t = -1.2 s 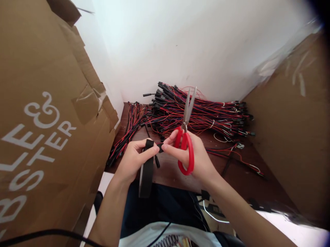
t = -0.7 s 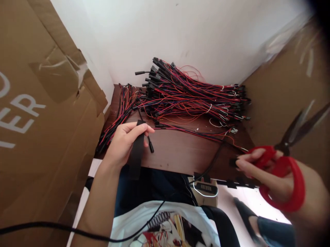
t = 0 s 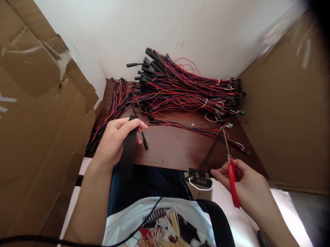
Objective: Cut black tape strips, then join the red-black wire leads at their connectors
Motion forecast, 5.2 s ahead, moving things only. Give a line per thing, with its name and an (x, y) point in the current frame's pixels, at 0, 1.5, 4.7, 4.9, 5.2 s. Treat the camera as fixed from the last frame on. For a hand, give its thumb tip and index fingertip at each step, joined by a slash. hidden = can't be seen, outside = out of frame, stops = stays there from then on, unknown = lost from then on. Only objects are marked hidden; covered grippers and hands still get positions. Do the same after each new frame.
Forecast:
red-handled scissors: (230, 165) (175, 137) (180, 130) stops
roll of black tape: (128, 150) (127, 159) (112, 92) stops
red-black wire lead with connectors: (192, 129) (192, 129) (192, 129) (192, 129) (199, 117)
left hand: (143, 120)/(145, 129) (149, 138)/(157, 132) (109, 97)/(117, 99) (149, 116)/(156, 116) (173, 139)/(174, 129)
right hand: (211, 169)/(223, 173) (175, 130)/(172, 126) unknown

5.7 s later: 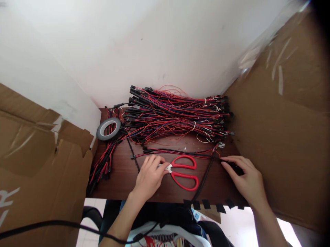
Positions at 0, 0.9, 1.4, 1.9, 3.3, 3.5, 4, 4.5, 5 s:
left hand: (168, 169)/(170, 164) (165, 167)/(171, 164) (166, 167)/(170, 164) (167, 167)/(170, 163) (162, 165)/(170, 164) (159, 164)/(168, 163) (157, 162)/(165, 160) (153, 160)/(160, 153) (157, 161)/(163, 159)
right hand: (224, 162)/(222, 160) (241, 173)/(237, 171) (248, 184)/(245, 180) (198, 238)/(193, 233) (231, 236)/outside (238, 181)/(233, 173) (231, 165)/(230, 162) (232, 167)/(231, 161) (223, 161)/(226, 155)

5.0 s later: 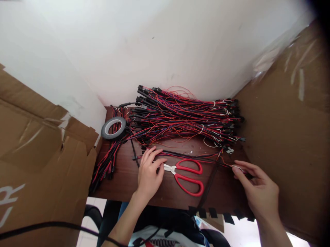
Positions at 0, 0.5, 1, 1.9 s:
left hand: (161, 162)/(168, 161) (161, 162)/(167, 161) (161, 162)/(167, 161) (147, 151)/(150, 151)
right hand: (232, 167)/(235, 161) (232, 167)/(233, 164) (232, 168)/(234, 164) (237, 173)/(245, 171)

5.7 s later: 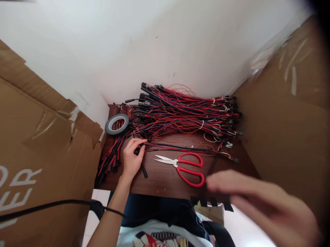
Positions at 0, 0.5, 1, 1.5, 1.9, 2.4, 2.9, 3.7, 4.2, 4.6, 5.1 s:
red-black wire lead with connectors: (189, 148) (188, 148) (180, 149) (182, 151) (184, 151) (183, 151) (183, 152) (183, 153) (183, 154) (183, 154) (191, 149)
left hand: (144, 145)/(148, 141) (145, 145)/(148, 142) (153, 150)/(157, 147) (159, 152)/(161, 149) (158, 152)/(159, 145) (160, 152)/(159, 147) (157, 148)/(155, 145) (158, 151)/(158, 148) (159, 150)/(156, 147) (156, 149)/(154, 146) (154, 150)/(153, 148)
right hand: (231, 182)/(224, 171) (236, 156)/(234, 154) (173, 151)/(169, 149) (167, 153)/(165, 156) (168, 151)/(165, 154) (167, 151)/(168, 157) (176, 151)/(174, 158) (172, 153)/(171, 156) (175, 155)/(168, 158) (171, 156)/(169, 155) (158, 155)/(162, 156)

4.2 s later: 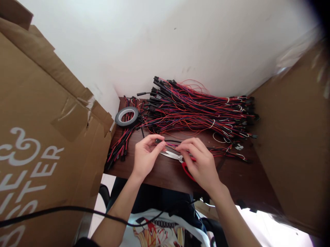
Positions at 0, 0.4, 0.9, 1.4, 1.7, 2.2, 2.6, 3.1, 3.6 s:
red-black wire lead with connectors: (191, 148) (191, 148) (198, 146) (205, 147) (205, 144) (203, 146) (204, 153) (204, 153) (206, 151)
left hand: (168, 142)/(164, 139) (164, 142)/(161, 139) (161, 143)/(160, 141) (163, 143)/(160, 141) (163, 143)/(161, 142) (162, 146)/(162, 145) (162, 148)/(162, 145) (155, 146)/(156, 142) (159, 148)/(159, 142)
right hand: (182, 149)/(176, 151) (178, 149)/(176, 148) (164, 148)/(168, 150) (167, 148)/(170, 149) (167, 147)/(171, 149) (167, 152)/(171, 152) (167, 153)/(169, 152) stops

